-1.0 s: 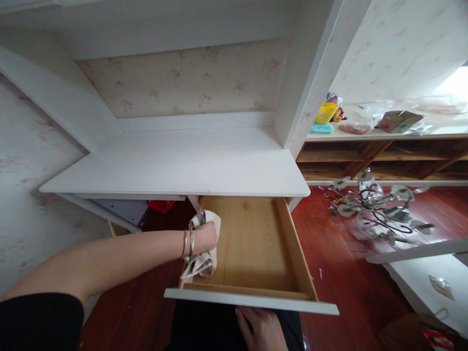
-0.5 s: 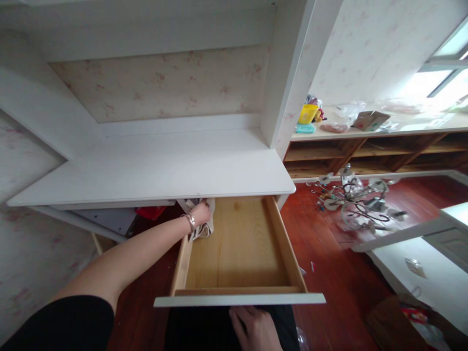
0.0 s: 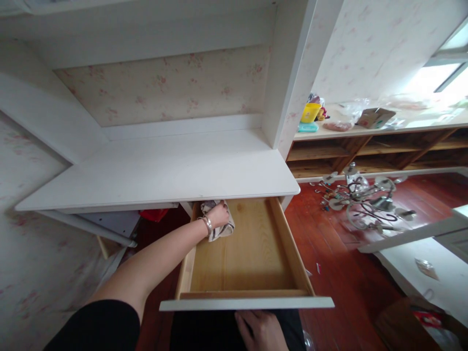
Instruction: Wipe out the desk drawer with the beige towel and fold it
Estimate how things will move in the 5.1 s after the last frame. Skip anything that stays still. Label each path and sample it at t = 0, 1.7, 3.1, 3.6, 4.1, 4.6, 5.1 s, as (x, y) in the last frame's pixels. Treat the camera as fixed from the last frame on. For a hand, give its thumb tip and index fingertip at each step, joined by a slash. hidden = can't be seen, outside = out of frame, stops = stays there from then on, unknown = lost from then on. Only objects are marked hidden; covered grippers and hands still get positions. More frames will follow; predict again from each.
beige towel with dark embroidery: (221, 220) (137, 267) (193, 226) (191, 280) (245, 273) (297, 266) (267, 210)
wooden drawer with white front: (244, 252) (240, 230) hidden (243, 254) (238, 249) (240, 249) (242, 255)
left hand: (225, 220)/(223, 222) (126, 265)/(138, 257) (174, 242)/(192, 221) (174, 303)/(201, 278) unknown
right hand: (241, 315)/(237, 322) (235, 268)/(232, 272) unknown

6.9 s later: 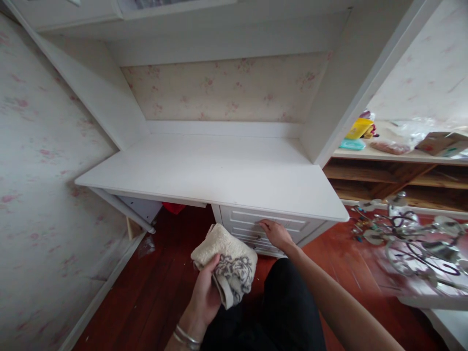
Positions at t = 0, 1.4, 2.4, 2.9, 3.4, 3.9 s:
beige towel with dark embroidery: (227, 263) (250, 221) (319, 236) (284, 237) (256, 232) (239, 219)
wooden drawer with white front: (267, 225) (276, 212) stops
left hand: (224, 255)/(230, 254) (252, 214)/(250, 210) (314, 230)/(321, 228) (287, 231)/(289, 230) (260, 228)/(258, 225) (241, 214)/(237, 208)
right hand: (263, 225)/(260, 225) (324, 188)/(326, 188) stops

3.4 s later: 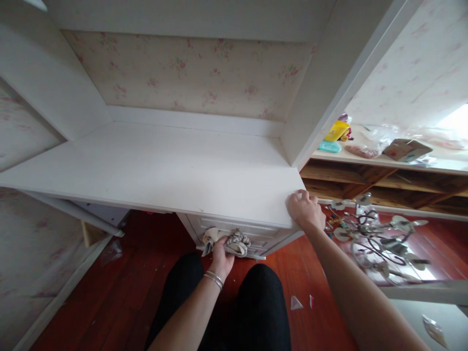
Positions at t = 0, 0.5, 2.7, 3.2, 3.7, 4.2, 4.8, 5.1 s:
beige towel with dark embroidery: (226, 241) (203, 230) hidden (239, 241) (277, 250) (242, 243) (203, 235) (227, 240)
left hand: (230, 236)/(229, 233) (206, 224)/(203, 217) unknown

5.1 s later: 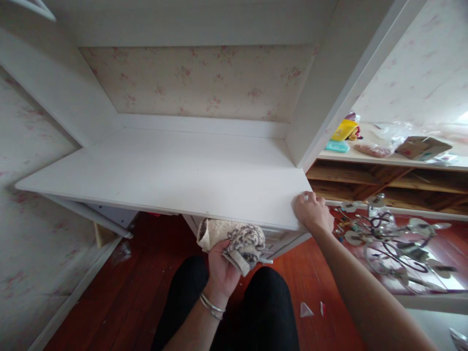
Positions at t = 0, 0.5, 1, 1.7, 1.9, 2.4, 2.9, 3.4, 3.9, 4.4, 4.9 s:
beige towel with dark embroidery: (233, 242) (287, 255) (255, 253) (139, 229) (134, 177) (218, 176) stops
left hand: (232, 240)/(238, 226) (278, 250)/(292, 245) (254, 249)/(257, 246) (151, 231)/(147, 219) (157, 192)/(147, 176) (214, 191)/(230, 182) (169, 177)/(173, 168) (167, 182)/(168, 175) stops

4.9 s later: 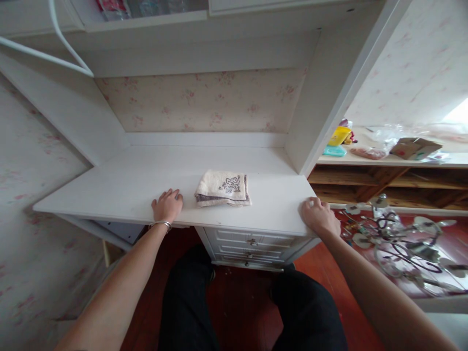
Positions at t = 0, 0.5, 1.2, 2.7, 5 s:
beige towel with dark embroidery: (224, 188) (224, 188) (224, 188) (224, 188) (231, 200)
wooden drawer with white front: (252, 240) (252, 240) (252, 240) (252, 237) (262, 301)
left hand: (179, 195)/(180, 190) (179, 196)/(179, 191) (178, 196)/(179, 192) (255, 248)/(258, 245) (227, 340)/(238, 339)
right hand: (308, 201)/(310, 199) (308, 201)/(310, 199) (307, 201)/(310, 200) (309, 202)/(311, 200) (236, 217)/(227, 205)

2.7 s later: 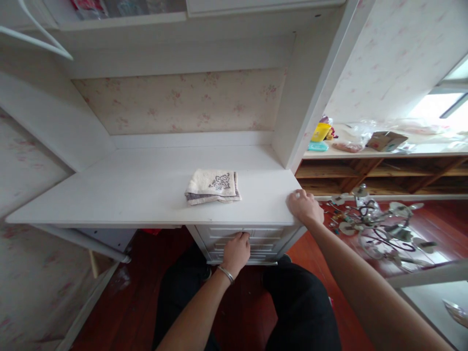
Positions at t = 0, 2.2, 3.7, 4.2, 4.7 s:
beige towel with dark embroidery: (214, 186) (222, 197) (227, 248) (237, 251) (264, 249)
wooden drawer with white front: (244, 232) (254, 293) hidden hidden (251, 299)
left hand: (248, 242)/(250, 239) (222, 332)/(233, 329) unknown
right hand: (294, 193)/(297, 193) (227, 212)/(218, 202) (226, 265)/(212, 249) (243, 269)/(225, 251) (276, 263)/(259, 250)

